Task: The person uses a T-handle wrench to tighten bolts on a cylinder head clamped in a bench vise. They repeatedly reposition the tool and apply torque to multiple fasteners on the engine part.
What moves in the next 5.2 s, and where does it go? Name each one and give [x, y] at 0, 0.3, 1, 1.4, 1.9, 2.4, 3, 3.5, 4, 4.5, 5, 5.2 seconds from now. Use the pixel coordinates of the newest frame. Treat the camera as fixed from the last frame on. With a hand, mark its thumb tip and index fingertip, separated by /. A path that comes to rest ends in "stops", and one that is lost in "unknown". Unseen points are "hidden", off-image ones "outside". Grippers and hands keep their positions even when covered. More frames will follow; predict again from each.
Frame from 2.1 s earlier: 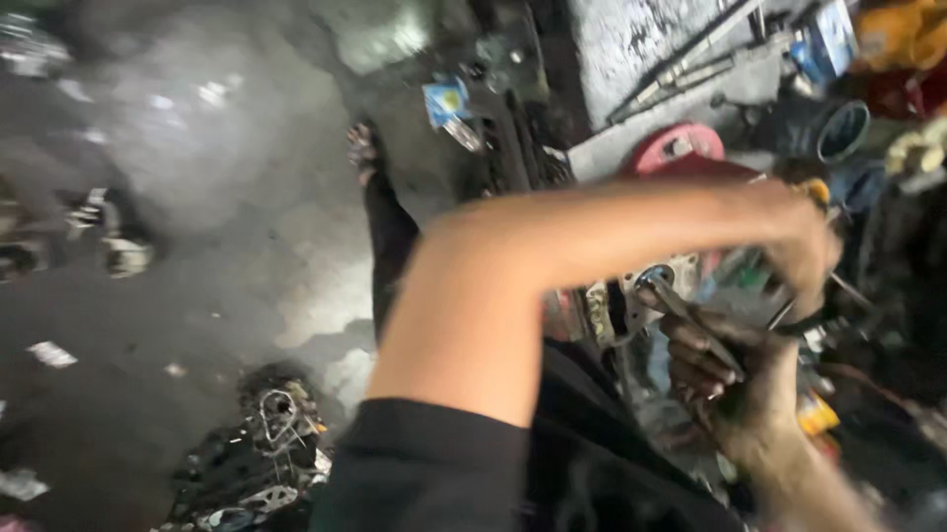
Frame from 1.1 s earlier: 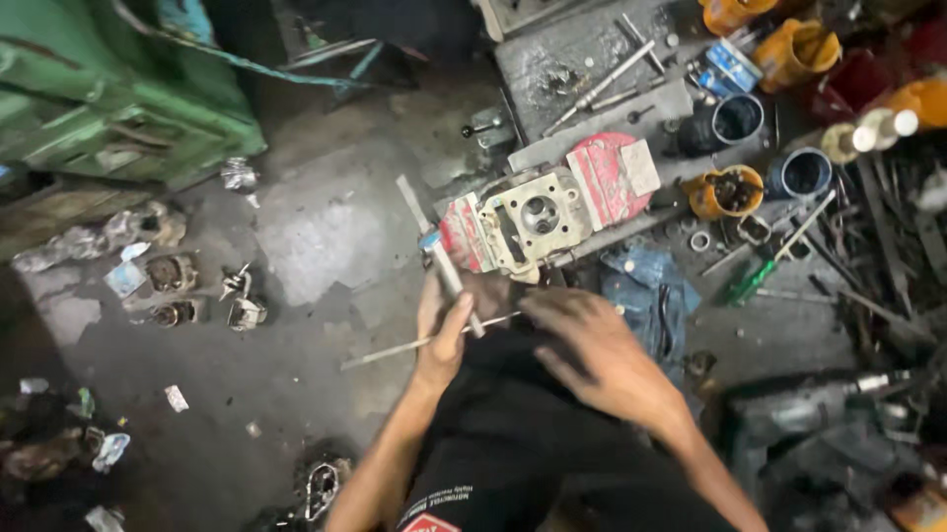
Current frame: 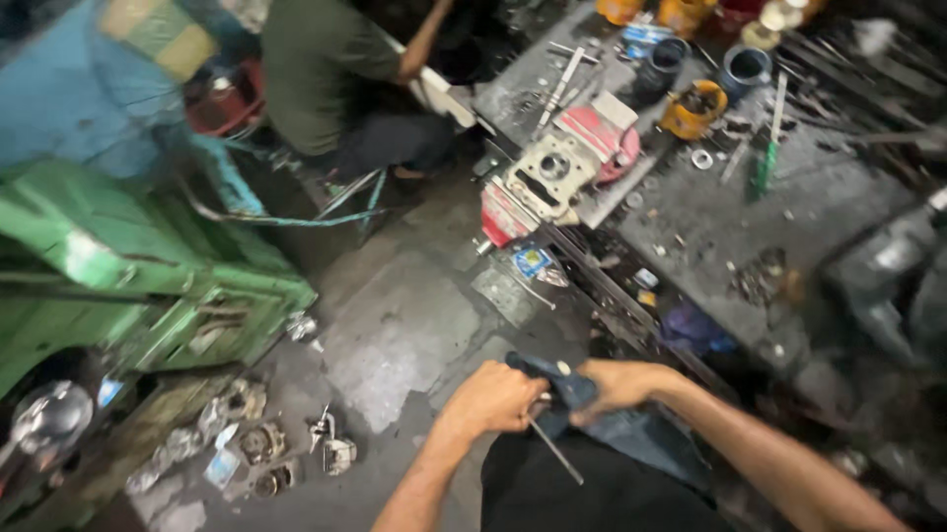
steel T-handle tool: [539, 405] [520, 413] [535, 420] [549, 403] [533, 356] [477, 375] [452, 401] [499, 396] [567, 365] [587, 317] [615, 288] [625, 279]
blue denim rag: [614, 421] [540, 381] [828, 334] [771, 242] stops
small blue cutter ring: hidden hidden [570, 435] [584, 418] [568, 374] [514, 391] hidden hidden [598, 381] [640, 335] [682, 288] [699, 269]
left hand: [533, 410]/[531, 395] [523, 424]/[529, 394] [517, 384]/[519, 408] [534, 366]/[530, 387] [525, 315]/[522, 331] [455, 333]/[458, 353] [434, 357]/[444, 363] [486, 346]/[487, 360] [555, 316]/[552, 338] [571, 279]/[567, 306] [586, 250]/[590, 274] [596, 247]/[600, 271]
right hand: [577, 425]/[555, 383] [556, 415]/[563, 389] [797, 337]/[820, 338] [648, 358]/[646, 349] [568, 387]/[567, 371] [514, 405]/[510, 385] [485, 431]/[484, 424] [530, 427]/[529, 426] [602, 389]/[594, 378] [644, 340]/[633, 350] [702, 274]/[678, 275] [710, 269]/[683, 265]

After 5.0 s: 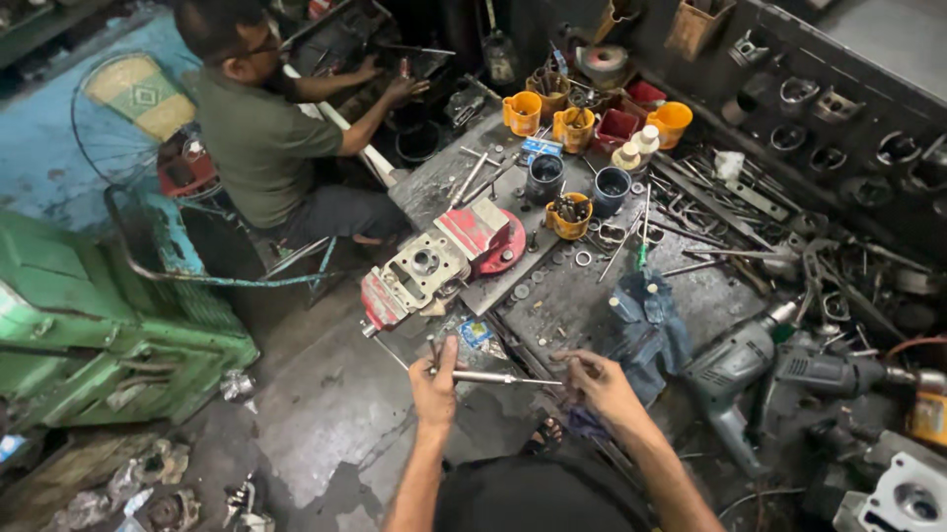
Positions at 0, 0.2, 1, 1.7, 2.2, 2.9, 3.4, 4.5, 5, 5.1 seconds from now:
steel T-handle tool: [479, 377] [489, 368] [488, 379] [463, 344] [436, 339] [430, 350] [429, 362] [409, 370] stops
small blue cutter ring: [550, 377] [566, 359] [538, 349] [512, 339] [476, 329] [478, 342] [473, 355] [454, 362] stops
left hand: [450, 341]/[460, 362] [459, 339]/[470, 360] [452, 348]/[463, 360] [420, 315]/[439, 330] [397, 314]/[418, 331] [384, 322]/[408, 335] [384, 331]/[407, 342] [363, 342]/[387, 354] stops
right hand: [568, 363]/[552, 363] [573, 360]/[554, 354] [543, 391]/[534, 375] [514, 355]/[516, 333] [483, 339]/[483, 324] [491, 306]/[492, 360] [484, 330]/[489, 381] [468, 342]/[471, 389] [472, 339]/[471, 379] [471, 335]/[464, 362]

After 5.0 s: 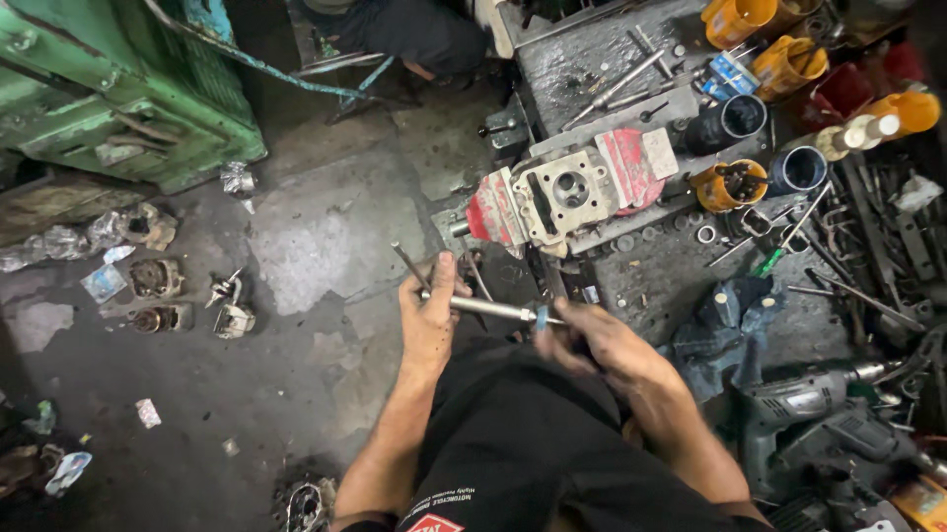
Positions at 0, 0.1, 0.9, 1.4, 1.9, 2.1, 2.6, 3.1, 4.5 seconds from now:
steel T-handle tool: [487, 307] [487, 309] [493, 302] [605, 276] [621, 249] [614, 229] [602, 220] [583, 229] [576, 196]
small blue cutter ring: [542, 316] [542, 319] [544, 313] [624, 234] [597, 217] [593, 202] [583, 207] [571, 221] [561, 189]
left hand: [446, 258]/[463, 278] [447, 259]/[466, 276] [447, 256]/[465, 278] [577, 357]/[597, 306] [516, 281]/[522, 271] [500, 249]/[504, 238] [509, 190]/[512, 183] [498, 199]/[493, 196] [562, 209]/[573, 188]
right hand: [572, 302]/[549, 337] [584, 305]/[551, 319] [582, 288]/[550, 337] [597, 312]/[582, 270] [619, 254]/[616, 225] [620, 243]/[610, 214] [616, 237]/[584, 230] [585, 240]/[590, 238] [593, 263]/[589, 232]

